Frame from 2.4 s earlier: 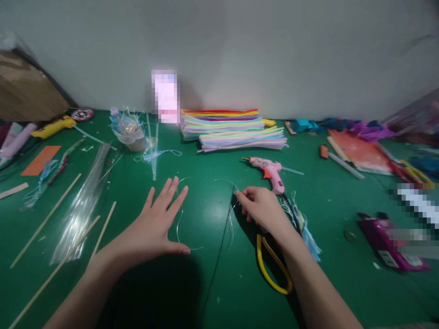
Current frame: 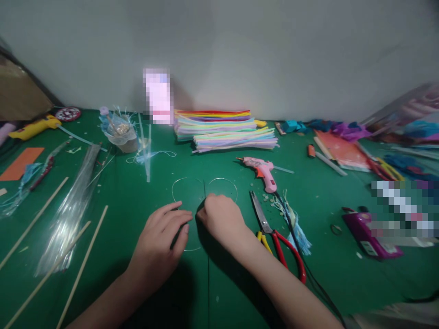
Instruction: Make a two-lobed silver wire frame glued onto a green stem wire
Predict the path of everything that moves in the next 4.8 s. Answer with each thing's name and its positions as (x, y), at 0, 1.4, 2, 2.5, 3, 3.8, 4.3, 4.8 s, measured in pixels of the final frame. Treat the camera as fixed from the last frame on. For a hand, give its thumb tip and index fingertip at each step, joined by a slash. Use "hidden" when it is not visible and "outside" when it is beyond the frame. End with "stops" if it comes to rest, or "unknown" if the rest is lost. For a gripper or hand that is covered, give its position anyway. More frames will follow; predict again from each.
green stem wire: (207, 239) (194, 211) (192, 208) (199, 200) (187, 203) (187, 217) (182, 196) (194, 205)
left hand: (185, 226)/(193, 218) (191, 234)/(199, 223) (168, 222)/(179, 214) (146, 213)/(153, 207) (121, 201)/(146, 197) (127, 205)/(141, 212) (118, 190)/(139, 184) (148, 221)/(156, 205)
right hand: (208, 209)/(208, 208) (195, 191)/(196, 195) (223, 190)/(218, 190) (259, 182)/(253, 184) (238, 193)/(233, 197) (232, 194)/(230, 201) (240, 185)/(230, 180) (267, 174)/(262, 171)

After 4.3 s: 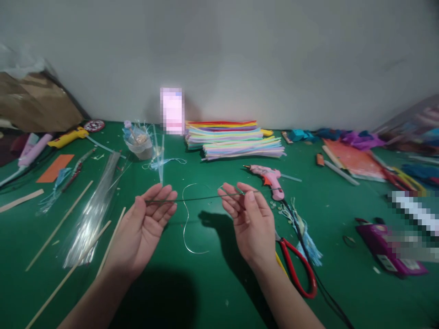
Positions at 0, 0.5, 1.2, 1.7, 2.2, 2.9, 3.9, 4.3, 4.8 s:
green stem wire: (197, 198) (206, 207) (220, 244) (217, 248) (216, 244) (212, 248) stops
curved silver wire: (243, 217) (243, 217) (243, 217) (243, 217) (243, 217) (247, 221) (237, 215) (235, 214) (232, 212)
left hand: (141, 192)/(158, 187) (166, 219)/(172, 206) (183, 226)/(185, 228) (189, 232)/(187, 235) (200, 250)/(202, 217) (198, 251)/(197, 197) (194, 252)/(197, 190) (194, 259)/(199, 193) (196, 258)/(201, 191)
right hand: (248, 190)/(239, 186) (274, 181)/(269, 178) (222, 196)/(224, 190) (215, 205)/(217, 185) (234, 307)/(221, 250) (235, 276)/(238, 211) (233, 251)/(235, 195) unknown

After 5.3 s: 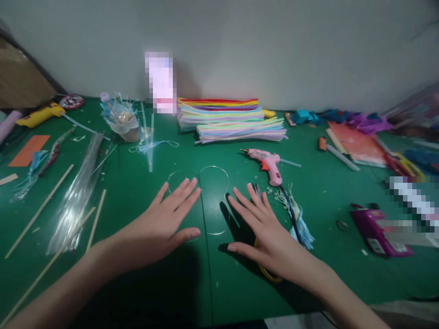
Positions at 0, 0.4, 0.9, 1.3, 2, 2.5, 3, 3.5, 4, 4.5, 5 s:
curved silver wire: (172, 198) (173, 202) (173, 210) (170, 196) (176, 205) (176, 202) (177, 203) (178, 202) stops
left hand: (197, 229)/(203, 190) (200, 237)/(204, 196) (189, 241)/(188, 186) (193, 229)/(194, 189) (202, 207)/(200, 172) (204, 192)/(200, 173) (202, 189)/(200, 171) (199, 187)/(199, 170) (202, 190)/(201, 172) stops
right hand: (229, 242)/(228, 196) (237, 255)/(227, 227) (235, 254)/(225, 226) (218, 229)/(211, 210) (209, 177)/(204, 167) (208, 169)/(202, 167) stops

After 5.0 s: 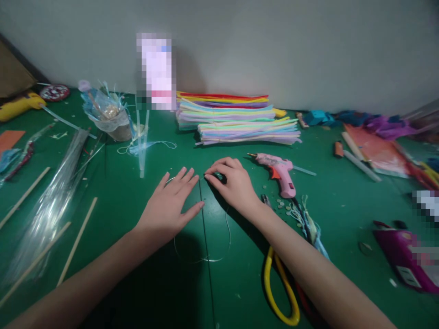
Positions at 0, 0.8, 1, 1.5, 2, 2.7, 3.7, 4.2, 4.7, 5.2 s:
left hand: (204, 203)/(199, 177) (204, 203)/(202, 178) (205, 205)/(201, 178) (207, 208)/(201, 177) (206, 208)/(202, 177) (207, 208)/(201, 177) (187, 185)/(182, 162) (161, 228)/(168, 207) (145, 279)/(154, 248) (164, 278)/(178, 253)
right hand: (208, 175)/(206, 174) (205, 174)/(204, 174) (205, 174)/(204, 173) (205, 175)/(204, 174) (205, 174)/(204, 173) (205, 174)/(204, 173) (223, 176)/(220, 175) (230, 192)/(228, 191) (269, 263)/(263, 250) (231, 317)/outside

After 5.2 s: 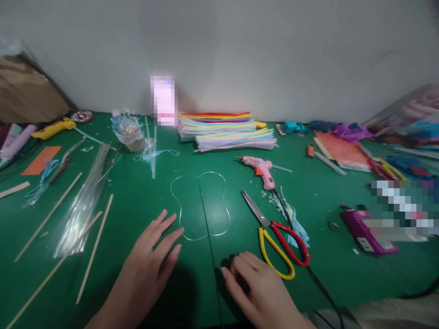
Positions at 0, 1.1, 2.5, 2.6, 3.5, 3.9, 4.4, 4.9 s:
pink hot glue gun: (259, 166) (259, 166) (249, 157) (244, 160) (239, 166) (234, 171) stops
left hand: (177, 246)/(186, 230) (185, 194)/(187, 194) (214, 232)/(215, 213) (213, 232)/(215, 213) (199, 208)/(200, 185) (192, 198)/(191, 178) stops
right hand: (227, 269)/(236, 288) (213, 184)/(211, 186) (240, 169)/(252, 168) (235, 171)/(247, 170) (232, 175)/(243, 178) (230, 178)/(237, 179) stops

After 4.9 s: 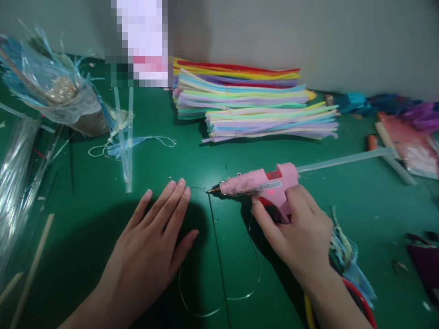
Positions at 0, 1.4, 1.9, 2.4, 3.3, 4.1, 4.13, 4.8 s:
pink hot glue gun: (268, 185) (278, 187) (271, 185) stops
left hand: (193, 230)/(192, 191) (194, 230)/(193, 191) (195, 231)/(194, 192) (195, 230)/(196, 193) (199, 232)/(205, 196) stops
right hand: (258, 198)/(273, 206) (267, 198)/(278, 202) stops

